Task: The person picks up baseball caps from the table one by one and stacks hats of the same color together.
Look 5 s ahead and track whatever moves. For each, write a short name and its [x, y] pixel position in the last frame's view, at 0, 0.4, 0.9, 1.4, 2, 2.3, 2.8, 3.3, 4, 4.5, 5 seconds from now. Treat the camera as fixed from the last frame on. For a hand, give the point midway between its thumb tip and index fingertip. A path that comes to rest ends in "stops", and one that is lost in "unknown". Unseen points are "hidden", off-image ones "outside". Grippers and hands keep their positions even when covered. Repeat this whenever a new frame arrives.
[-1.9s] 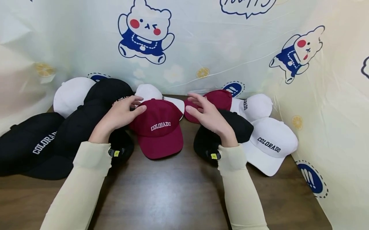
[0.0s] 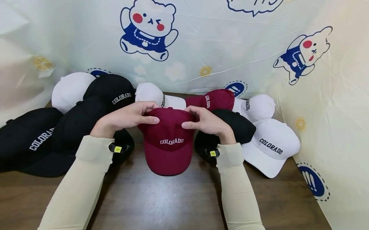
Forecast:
maroon COLORADO baseball cap: [169, 140] [170, 143] [170, 148] [168, 150] [170, 145] stops
maroon COLORADO baseball cap: [212, 102] [212, 102] [212, 102] [212, 102] [212, 102] [212, 102] [212, 102] [212, 102] [212, 102] [210, 103] [217, 93]
left hand: [154, 118] [155, 120] [157, 122] [156, 125] [156, 121] [157, 120] [155, 111] [158, 106] [165, 109] [164, 109] [161, 102]
right hand: [177, 122] [179, 123] [180, 126] [177, 129] [178, 124] [179, 123] [190, 105] [226, 87] [223, 99] [218, 100] [221, 82]

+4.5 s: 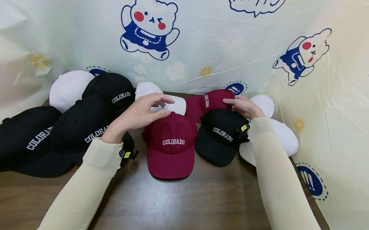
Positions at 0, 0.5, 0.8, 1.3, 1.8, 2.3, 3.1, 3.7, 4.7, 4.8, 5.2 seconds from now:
maroon COLORADO baseball cap: [212, 103] [219, 93] [221, 86] [209, 94] [190, 124] [183, 141] [178, 143] [175, 139] [170, 142] stops
left hand: [166, 108] [163, 101] [159, 96] [155, 92] [159, 95] [170, 111] [166, 122] [162, 113] [155, 115] stops
right hand: [218, 100] [222, 82] [226, 71] [220, 81] [201, 110] [194, 126] [191, 124] [191, 118] [182, 119] stops

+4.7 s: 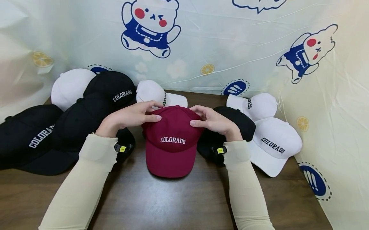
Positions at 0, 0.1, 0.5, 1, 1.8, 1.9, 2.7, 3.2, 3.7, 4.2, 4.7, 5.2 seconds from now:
black COLORADO baseball cap: [87, 127] [87, 127] [87, 127] [87, 127] [87, 127] [87, 127] [87, 127] [87, 127] [87, 127] [87, 127] [96, 133] [101, 133]
left hand: [156, 113] [156, 114] [156, 115] [160, 113] [162, 112] [162, 112] [167, 109] [168, 108] [121, 85] [70, 96] [68, 111] [77, 112]
right hand: [183, 118] [183, 118] [182, 118] [186, 116] [190, 116] [191, 115] [237, 103] [238, 101] [213, 98] [183, 107] [165, 117] [158, 118]

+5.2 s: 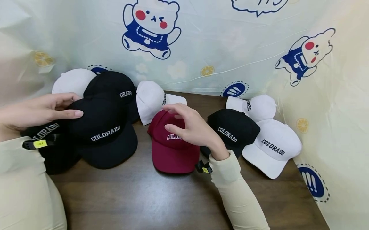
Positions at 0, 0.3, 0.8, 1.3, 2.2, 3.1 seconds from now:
black COLORADO baseball cap: [101, 132] [102, 131] [108, 139] [115, 140] [109, 141] [109, 141]
left hand: [77, 111] [83, 111] [93, 116] [99, 115] [93, 112] [94, 112]
right hand: [158, 118] [144, 113] [126, 116] [128, 118] [123, 115] [125, 118]

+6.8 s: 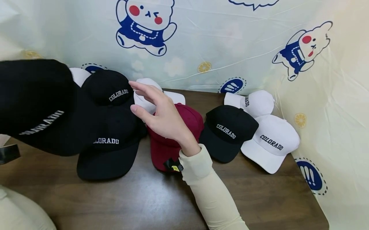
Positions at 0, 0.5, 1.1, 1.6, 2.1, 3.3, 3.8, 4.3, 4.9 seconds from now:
black COLORADO baseball cap: hidden [91, 132] [105, 145] [103, 149] [105, 146] [102, 143] stops
right hand: [126, 95] [112, 106] [117, 124] [119, 119] [120, 119] [122, 117] [124, 113] [128, 104] [132, 97]

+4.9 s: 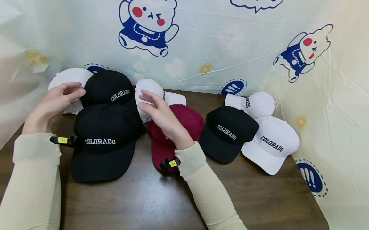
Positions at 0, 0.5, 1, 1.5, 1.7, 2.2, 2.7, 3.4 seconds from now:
black COLORADO baseball cap: [110, 91] [112, 93] [111, 94] [102, 88] [94, 81] [80, 69] [96, 76] [115, 118]
left hand: [77, 86] [80, 93] [84, 99] [79, 86] [71, 77] [48, 59] [58, 65] [76, 98]
right hand: [135, 97] [135, 97] [135, 98] [134, 98] [134, 98] [138, 95] [145, 89] [141, 92]

